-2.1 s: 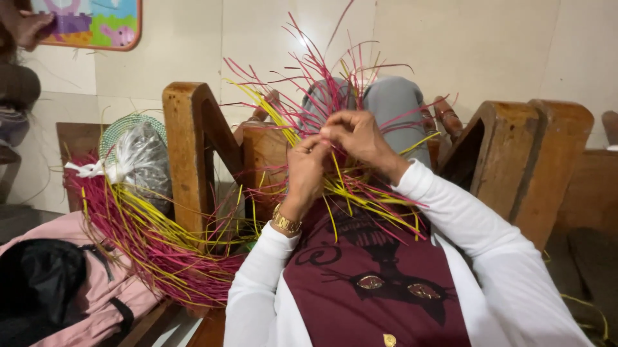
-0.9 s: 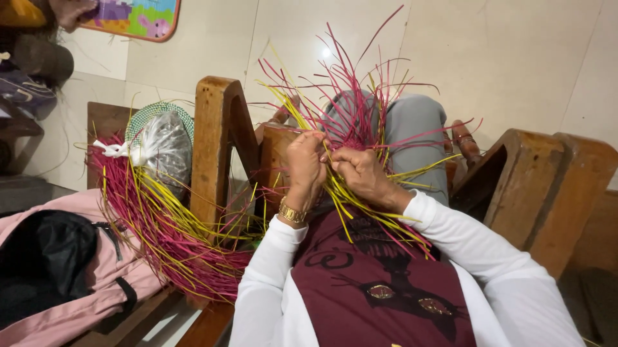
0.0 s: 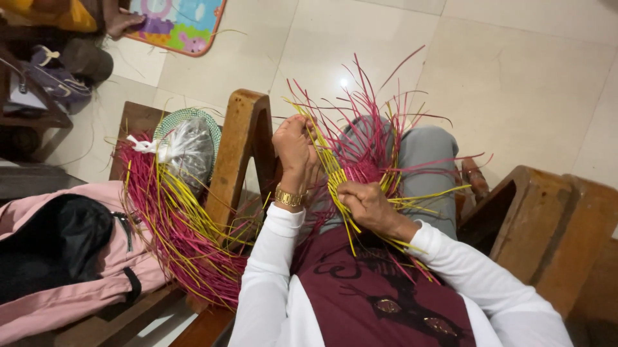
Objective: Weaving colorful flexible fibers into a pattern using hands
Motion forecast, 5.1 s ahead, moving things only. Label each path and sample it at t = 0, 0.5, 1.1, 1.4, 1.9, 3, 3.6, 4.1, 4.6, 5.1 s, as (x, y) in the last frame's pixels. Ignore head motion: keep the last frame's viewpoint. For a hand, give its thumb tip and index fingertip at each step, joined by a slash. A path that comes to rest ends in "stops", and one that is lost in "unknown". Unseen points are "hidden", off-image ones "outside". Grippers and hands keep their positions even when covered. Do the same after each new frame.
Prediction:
single yellow fiber strand: (323, 154) (343, 168) (362, 167) (363, 168) (366, 172) (372, 168) (368, 161) (366, 165) (369, 168) (371, 169)
left hand: (302, 118)/(301, 117) (336, 139)/(346, 139) (358, 174)/(361, 176) (360, 173)/(365, 175) (362, 179)/(372, 178) (368, 183)/(375, 179) (360, 168)/(365, 170) (364, 171)/(369, 171) (366, 175)/(371, 175) (368, 179)/(371, 180)
right hand: (344, 195)/(333, 195) (347, 190)/(345, 184) (364, 168)/(363, 166) (366, 165)/(366, 169) (369, 168)/(368, 174) (373, 161)/(371, 166) (372, 162)/(375, 171) (371, 166)/(372, 173) (371, 164)/(373, 172) (374, 161)/(375, 167)

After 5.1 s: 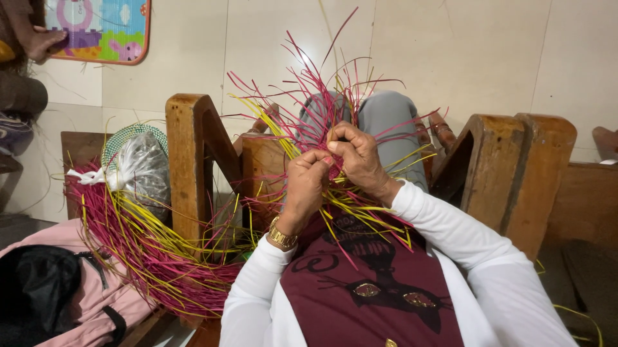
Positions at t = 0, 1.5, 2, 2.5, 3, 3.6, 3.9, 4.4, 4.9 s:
single yellow fiber strand: (329, 149) (314, 147) (327, 140) (308, 176) (313, 183) (331, 157) (337, 153) (452, 32) (410, 63)
left hand: (330, 160)/(333, 161) (299, 168)/(303, 167) (292, 183)/(295, 183) (304, 180)/(308, 179) (309, 193)/(315, 191) (303, 219)/(310, 219) (293, 228)/(299, 227) (115, 206)/(120, 201) (322, 140)/(327, 125)
right hand: (328, 142)/(332, 148) (332, 138)/(328, 140) (369, 108)/(356, 92) (302, 189)/(303, 168) (320, 181)/(307, 170) (372, 98)/(365, 95) (408, 69)/(399, 66) (471, 35)/(462, 31) (328, 139)/(319, 133)

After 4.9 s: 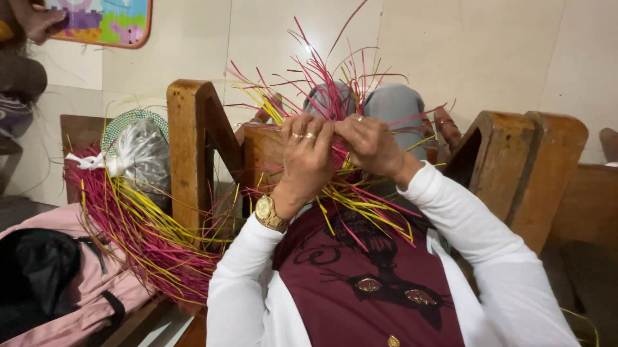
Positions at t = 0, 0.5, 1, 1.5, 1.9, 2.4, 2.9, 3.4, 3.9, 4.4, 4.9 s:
single yellow fiber strand: (423, 57) (385, 84) (351, 107) (488, 59) (333, 60) (324, 126) (336, 132) (302, 146) (285, 148) (258, 153) (227, 148)
left hand: (331, 133)/(336, 119) (327, 137)/(329, 136) (303, 109)/(302, 109) (282, 110)/(291, 103) (339, 118)/(339, 112) (300, 106)/(304, 105) (332, 123)/(335, 121) (278, 104)/(283, 102) (242, 94)/(244, 96) (182, 79)/(182, 80) (136, 80)/(138, 74)
right hand: (337, 133)/(328, 126) (347, 136)/(345, 132) (397, 109)/(399, 111) (530, 51)/(519, 47) (337, 147)/(343, 133) (349, 136)/(344, 138) (339, 141)/(336, 141) (324, 184)/(314, 179) (323, 196)/(310, 195) (318, 208)/(305, 208) (317, 218)/(314, 220)

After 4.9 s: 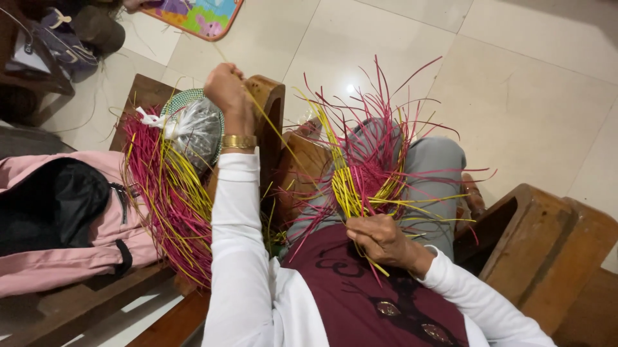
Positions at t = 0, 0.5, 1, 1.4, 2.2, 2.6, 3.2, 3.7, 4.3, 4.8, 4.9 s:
single yellow fiber strand: (288, 147) (289, 154) (377, 179) (378, 173) (443, 190) (405, 135) (412, 143) (346, 174) (370, 166) hidden hidden
left hand: (226, 68)/(230, 64) (129, 97)/(125, 90) (376, 177)/(386, 168) (368, 174)/(372, 167) (187, 93)/(196, 97) (346, 127)/(350, 119) (361, 163)/(368, 163) (316, 162)/(319, 143) (324, 161)/(335, 163) (341, 172)/(334, 163) (347, 174)/(337, 166)
right hand: (352, 233)/(349, 234) (427, 212)/(419, 210) (385, 182)/(383, 184) (396, 181)/(388, 185) (484, 152)/(493, 155) (443, 115)/(436, 115) (463, 114)/(451, 123) (374, 183)/(375, 184) (389, 160)/(389, 162) (365, 168)/(367, 167) (365, 172)/(363, 161)

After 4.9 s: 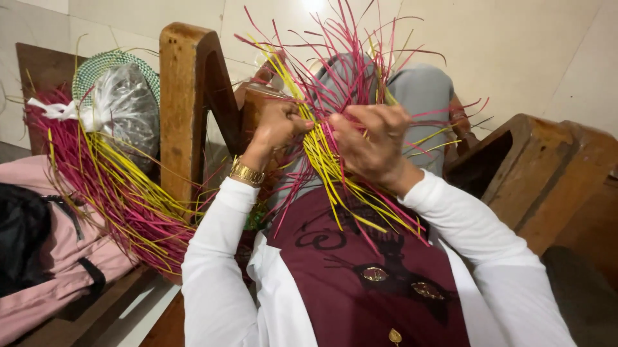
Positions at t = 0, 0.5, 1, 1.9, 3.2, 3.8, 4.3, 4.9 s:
pink and yellow woven fiber piece: (336, 133) (340, 134) (347, 139) (347, 140) (345, 138) stops
left hand: (314, 126)/(301, 116) (330, 124)/(327, 123) (339, 130)/(335, 136) (342, 132)/(342, 133) (330, 129)/(331, 129) (332, 128)/(331, 126) (329, 128)/(327, 132) (325, 131)/(320, 139)
right hand: (334, 130)/(329, 118) (341, 141)/(344, 137) (343, 123)/(341, 119) (345, 139)/(348, 134) (337, 150)/(337, 154) (341, 151)/(347, 153) (339, 147)/(342, 155) (337, 142)/(329, 143)

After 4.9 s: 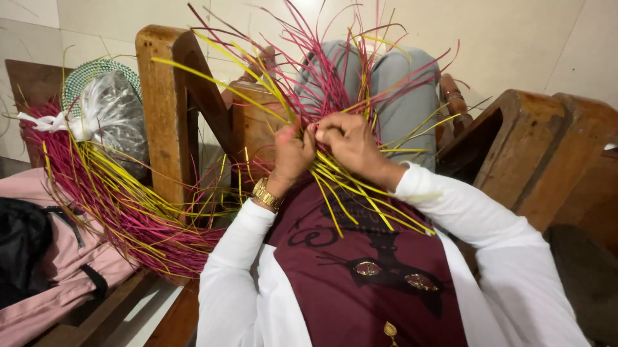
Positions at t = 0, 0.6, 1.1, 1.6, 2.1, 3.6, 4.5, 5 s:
left hand: (311, 125)/(308, 133) (315, 129)/(311, 139) (316, 126)/(316, 139) (307, 119)/(311, 131) (309, 122)/(306, 133) (309, 120)/(305, 135) (313, 121)/(314, 120) (300, 115)/(284, 123)
right hand: (323, 135)/(315, 136) (329, 133)/(326, 140) (317, 120)/(316, 117) (332, 124)/(335, 129) (315, 138)/(321, 137) (413, 47)/(416, 59) (322, 123)/(330, 126) (325, 121)/(330, 127)

